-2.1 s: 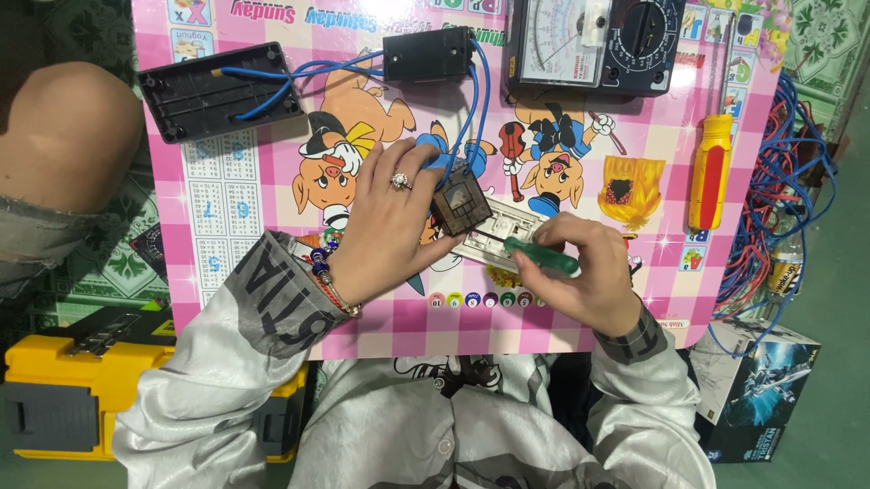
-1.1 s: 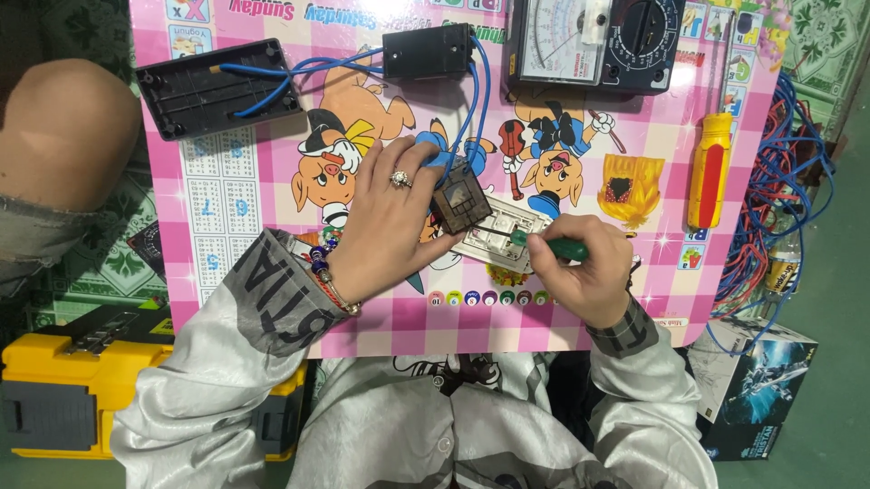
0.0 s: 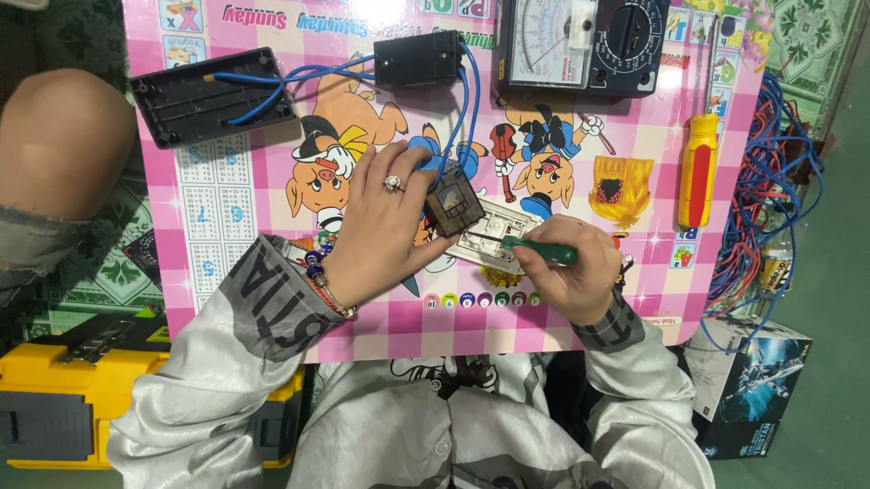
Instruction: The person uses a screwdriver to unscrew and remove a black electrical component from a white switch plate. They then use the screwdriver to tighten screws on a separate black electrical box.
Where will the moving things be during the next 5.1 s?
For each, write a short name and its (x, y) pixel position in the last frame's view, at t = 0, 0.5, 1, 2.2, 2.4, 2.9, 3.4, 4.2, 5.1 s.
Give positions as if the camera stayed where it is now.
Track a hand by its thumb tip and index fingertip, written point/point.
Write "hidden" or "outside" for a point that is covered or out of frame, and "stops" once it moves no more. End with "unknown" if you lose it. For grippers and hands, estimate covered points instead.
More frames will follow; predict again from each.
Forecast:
green-handled screwdriver: (526, 247) (514, 253) (524, 247) (525, 247) (517, 248) (522, 248) (518, 253) (557, 245) (553, 162)
right hand: (517, 246)/(538, 240) (501, 258)/(524, 246) (511, 255)/(536, 243) (521, 243)/(533, 234) (508, 249)/(528, 242) (515, 247)/(534, 241) (508, 253)/(520, 248) (542, 233)/(573, 232) (475, 229)/(479, 229)

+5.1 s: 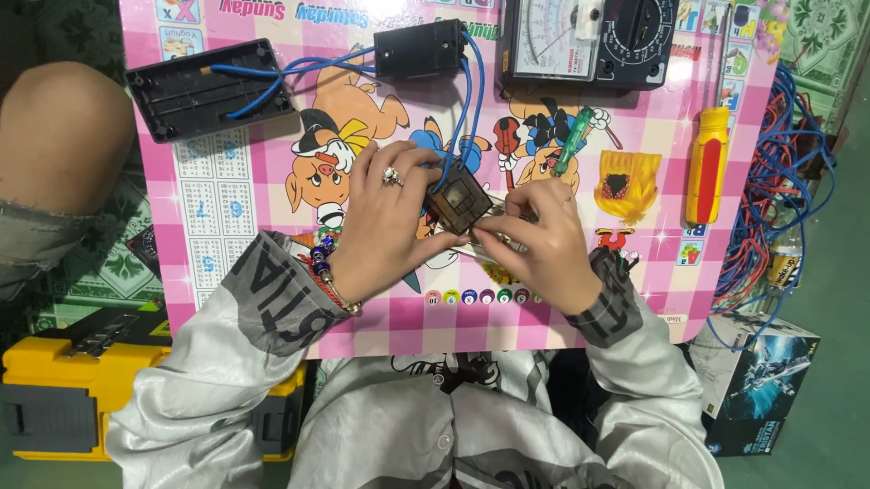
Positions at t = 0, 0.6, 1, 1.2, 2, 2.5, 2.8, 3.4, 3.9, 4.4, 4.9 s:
left hand: (462, 236)/(440, 176) (472, 237)/(436, 174) (476, 236)/(432, 176) (475, 234)/(434, 176) (473, 237)/(432, 179) (471, 237)/(433, 181) (471, 236)/(432, 181) (468, 234)/(439, 174) (461, 233)/(438, 170) (454, 232)/(436, 172) (438, 244)/(443, 180)
right hand: (478, 225)/(482, 225) (478, 221)/(485, 219) (475, 227)/(481, 220) (481, 224)/(483, 217) (484, 225)/(481, 220) (480, 224)/(480, 220) (480, 225)/(478, 222) (479, 237)/(478, 231) (478, 232)/(472, 225) (471, 234)/(466, 231) (452, 250)/(453, 245)

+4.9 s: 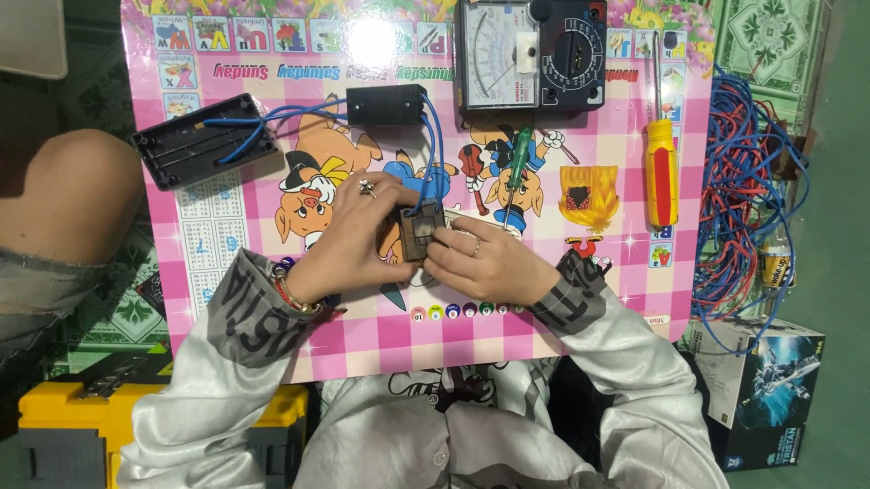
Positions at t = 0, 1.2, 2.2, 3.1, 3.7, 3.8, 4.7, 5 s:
dark translucent switch component: (423, 230) (434, 228) (449, 235) (450, 217) (459, 235) (460, 235) (471, 228) (471, 227)
left hand: (416, 263)/(415, 204) (437, 265)/(421, 203) (429, 248)/(418, 221) (430, 237)/(421, 225) (433, 248)/(432, 226) (432, 247)/(432, 227) (436, 251)/(439, 211) (437, 250)/(440, 208)
right hand: (427, 266)/(429, 262) (512, 178)/(501, 168) (472, 230)/(461, 213) (481, 215)/(470, 196) (484, 234)/(477, 226) (484, 239)/(480, 226) (486, 244)/(504, 228) (491, 238)/(510, 225)

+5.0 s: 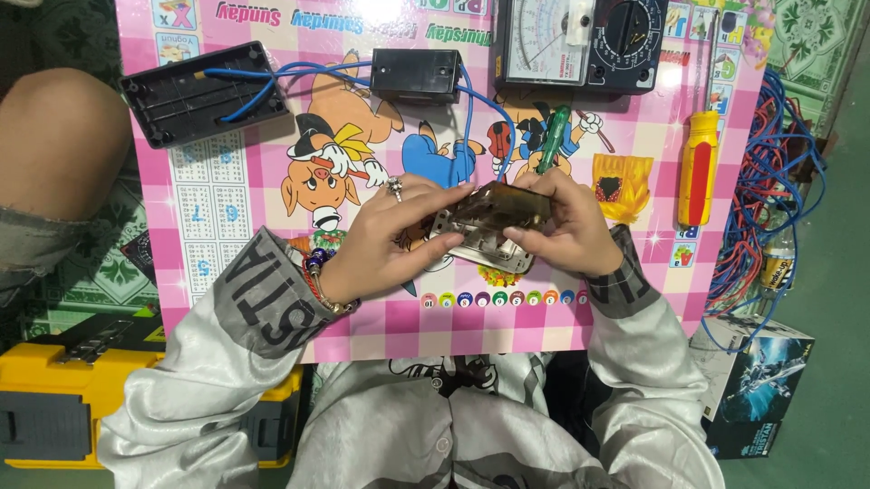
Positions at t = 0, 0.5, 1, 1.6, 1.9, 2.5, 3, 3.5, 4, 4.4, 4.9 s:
green-handled screwdriver: (548, 156) (548, 156) (548, 156) (548, 156) (548, 156) (555, 155) (572, 157) stops
dark translucent switch component: (498, 213) (494, 213) (488, 214) (482, 226) (471, 206) (468, 201) (472, 205) (491, 190) (472, 239) (514, 171) (513, 167)
white switch plate: (487, 249) (487, 249) (487, 249) (487, 249) (492, 235) (458, 229) stops
small black electrical box: (415, 75) (415, 75) (415, 75) (415, 75) (415, 75) (415, 75) (415, 75) (415, 75) (415, 149) (386, 126) (442, 108)
open black plastic tray: (204, 95) (204, 95) (204, 95) (204, 95) (204, 95) (204, 95) (204, 95) (204, 95) (204, 95) (204, 95) (177, 117)
left hand: (461, 237)/(469, 191) (452, 236)/(463, 192) (455, 230)/(456, 177) (436, 222)/(448, 207) (434, 197)/(442, 196) (443, 201)/(441, 200) (461, 230)/(459, 225) (468, 239)/(458, 189) (417, 157)/(428, 116) (389, 145)/(396, 95) (278, 134)/(176, 68)
right hand: (515, 226)/(536, 212) (495, 217)/(514, 197) (493, 225)/(504, 200) (528, 241)/(497, 191) (498, 265)/(500, 190) (502, 224)/(510, 182) (495, 233)/(479, 237) (509, 209)/(485, 208) (500, 250)/(475, 249) (530, 182)/(514, 175) (546, 180)/(539, 169)

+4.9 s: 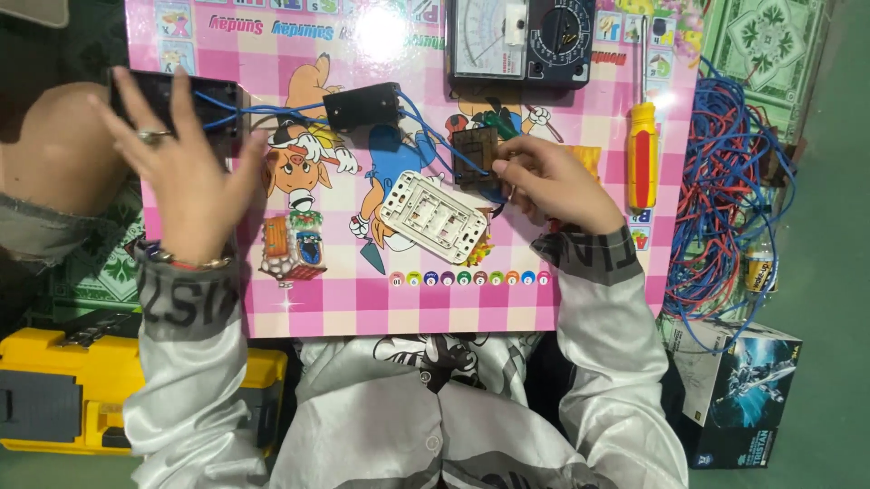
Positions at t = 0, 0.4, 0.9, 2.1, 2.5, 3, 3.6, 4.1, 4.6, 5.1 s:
green-handled screwdriver: (514, 132) (525, 141) (549, 114) (601, 157) (555, 150) (577, 161) (535, 218) (529, 208) (521, 195) (560, 186)
dark translucent switch component: (474, 156) (485, 172) (511, 137) (417, 188) (428, 195) (447, 211) (457, 205) stops
white switch plate: (434, 217) (434, 217) (434, 217) (545, 185) (537, 165) (580, 131) stops
open black plastic tray: (177, 109) (223, 49) (209, 49) stops
left hand: (262, 123)/(177, 66) (347, 103)/(306, 32) (488, 174)/(519, 175) (437, 206)/(453, 165) (442, 207)/(461, 170) (453, 231)/(466, 182) (453, 229)/(473, 177) (457, 224)/(471, 174) (457, 218)/(466, 171) (453, 217)/(465, 172)
right hand: (500, 164)/(497, 157) (530, 142)/(539, 121) (548, 114)/(545, 105) (578, 188)/(595, 167) (524, 200)/(557, 144) (581, 172)/(576, 159) (543, 240)/(558, 233) (535, 217)/(548, 220) (526, 202)/(537, 205) (580, 199)/(590, 193)

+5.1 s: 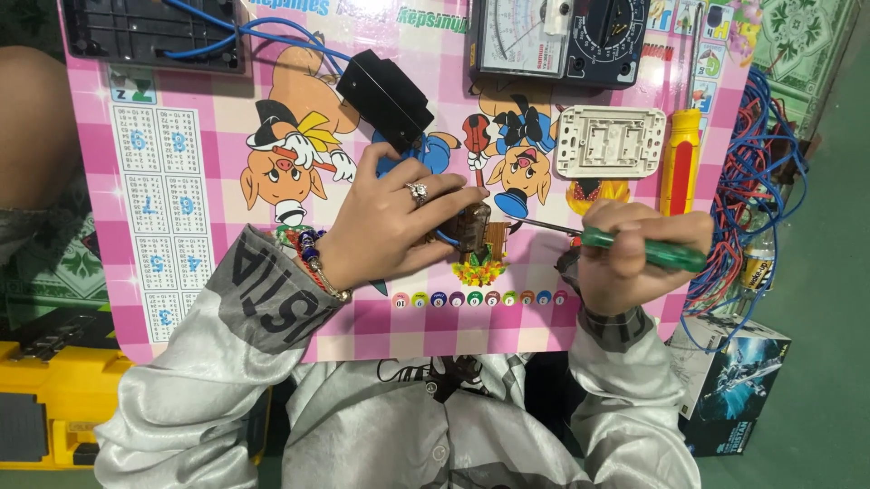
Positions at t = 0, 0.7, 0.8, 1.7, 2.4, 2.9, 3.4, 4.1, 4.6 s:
green-handled screwdriver: (609, 242) (554, 249) (558, 237) (577, 224) (573, 224) (566, 232) (563, 242) (569, 222) (564, 228)
right hand: (618, 241)/(629, 232) (537, 238)/(557, 242) (540, 231)/(563, 229) (578, 231)/(630, 222) (604, 237)/(609, 212) (590, 227)/(599, 217) (575, 237)/(603, 224) (593, 229)/(604, 200) (586, 237)/(600, 210)

